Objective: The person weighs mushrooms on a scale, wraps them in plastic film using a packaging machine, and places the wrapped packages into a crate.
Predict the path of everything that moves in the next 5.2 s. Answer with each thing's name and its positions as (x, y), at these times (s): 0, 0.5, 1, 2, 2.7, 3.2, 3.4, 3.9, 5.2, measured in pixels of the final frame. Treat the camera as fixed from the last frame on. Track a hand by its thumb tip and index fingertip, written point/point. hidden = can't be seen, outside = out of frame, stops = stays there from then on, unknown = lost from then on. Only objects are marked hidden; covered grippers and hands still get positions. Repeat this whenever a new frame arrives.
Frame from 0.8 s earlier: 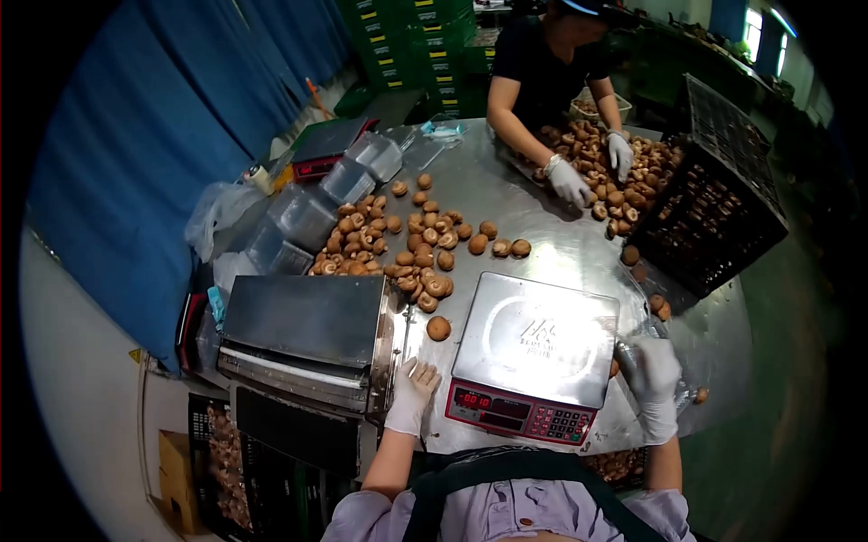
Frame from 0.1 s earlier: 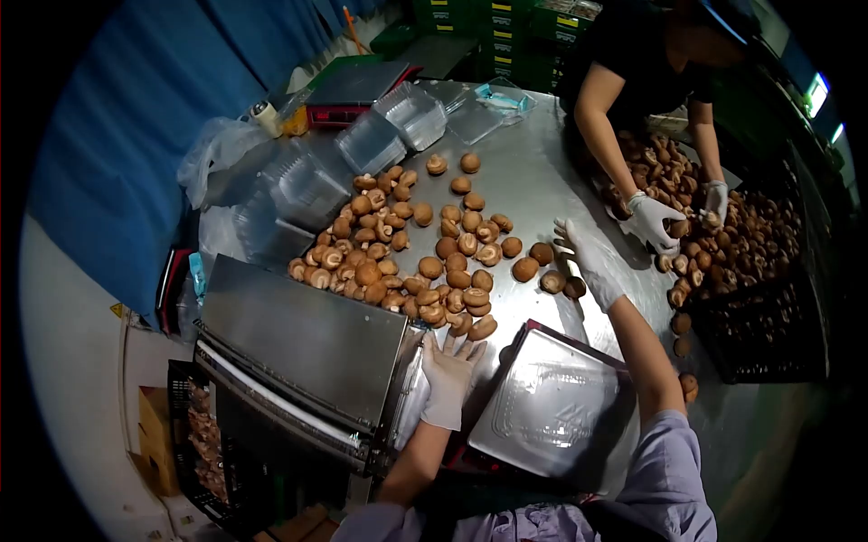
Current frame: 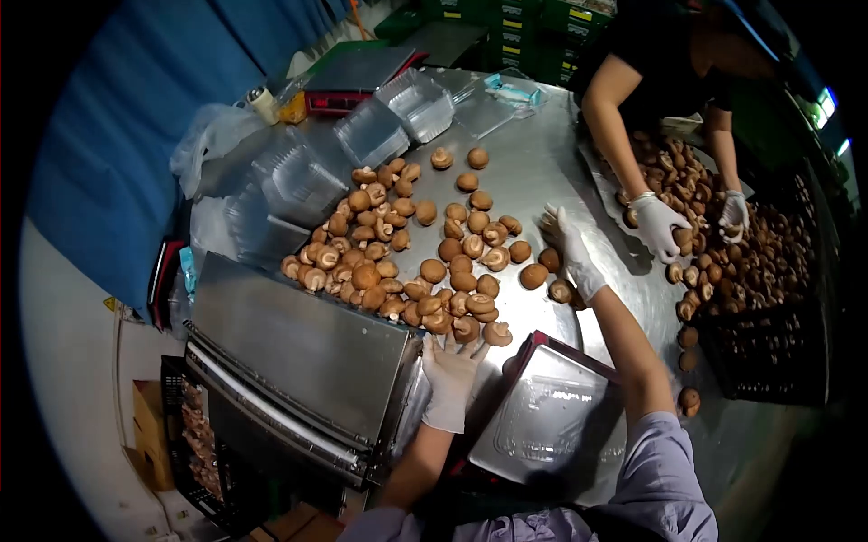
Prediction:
clear plastic tray: (549, 420) (549, 420) (549, 420) (549, 420) (549, 420) (566, 409) (546, 411) (332, 354) (170, 433)
handful of brown mushrooms: (464, 294) (458, 283) (474, 290) (571, 414) (570, 418) (568, 411) (548, 413) (326, 356) (169, 431)
left hand: (425, 335)/(438, 325) (410, 302)/(444, 287) (431, 287)/(458, 275) (571, 418)/(551, 397) (445, 399)/(447, 379) (500, 404)/(500, 392) (474, 396)/(476, 381) (268, 329)/(273, 331) (108, 316)/(110, 314)
right hand: (563, 207)/(544, 208) (449, 235)/(431, 232) (454, 287)/(450, 250) (606, 427)/(623, 409) (662, 450)/(671, 435) (635, 423)/(637, 414) (618, 431)/(617, 429) (397, 391)/(415, 389) (202, 487)/(210, 475)

